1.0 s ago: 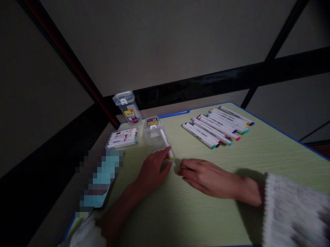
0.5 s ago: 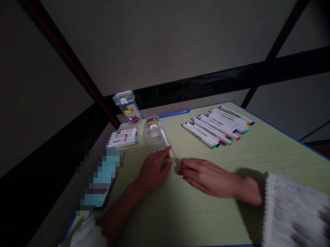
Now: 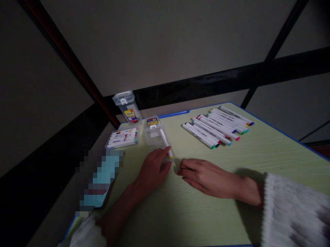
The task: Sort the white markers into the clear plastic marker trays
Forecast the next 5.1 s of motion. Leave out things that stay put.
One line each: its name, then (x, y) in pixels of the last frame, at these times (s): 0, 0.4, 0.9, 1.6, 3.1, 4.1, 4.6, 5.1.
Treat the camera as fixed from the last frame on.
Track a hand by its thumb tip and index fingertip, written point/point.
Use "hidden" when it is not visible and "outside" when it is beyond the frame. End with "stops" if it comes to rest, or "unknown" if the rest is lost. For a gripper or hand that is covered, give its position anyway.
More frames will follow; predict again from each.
white marker with yellow cap: (166, 143) (166, 144) (166, 144) (163, 143) (153, 140) stops
left hand: (169, 162)/(172, 148) (170, 163)/(172, 148) (171, 162)/(171, 149) (167, 157)/(167, 145) (156, 150)/(154, 141) stops

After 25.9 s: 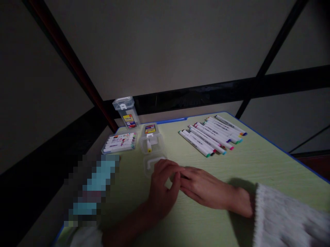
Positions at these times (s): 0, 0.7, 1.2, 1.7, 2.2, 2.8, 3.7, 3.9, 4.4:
white marker with mint green cap: (194, 144) (194, 144) (194, 144) (194, 144) (190, 145) (185, 148) stops
white marker with dark green cap: (198, 141) (198, 141) (198, 141) (198, 141) (194, 143) (189, 146) stops
left hand: (179, 173)/(187, 175) (181, 176)/(188, 178) (182, 177)/(189, 181) (183, 179)/(191, 184) (184, 180)/(192, 185) (186, 181)/(193, 186) stops
right hand: (180, 187)/(175, 187) (190, 163)/(192, 169) (199, 148)/(197, 135) (202, 147)/(202, 135) (199, 149)/(199, 136) (195, 153)/(193, 140) (193, 155)/(196, 161) (194, 159)/(194, 163) (192, 160)/(195, 162)

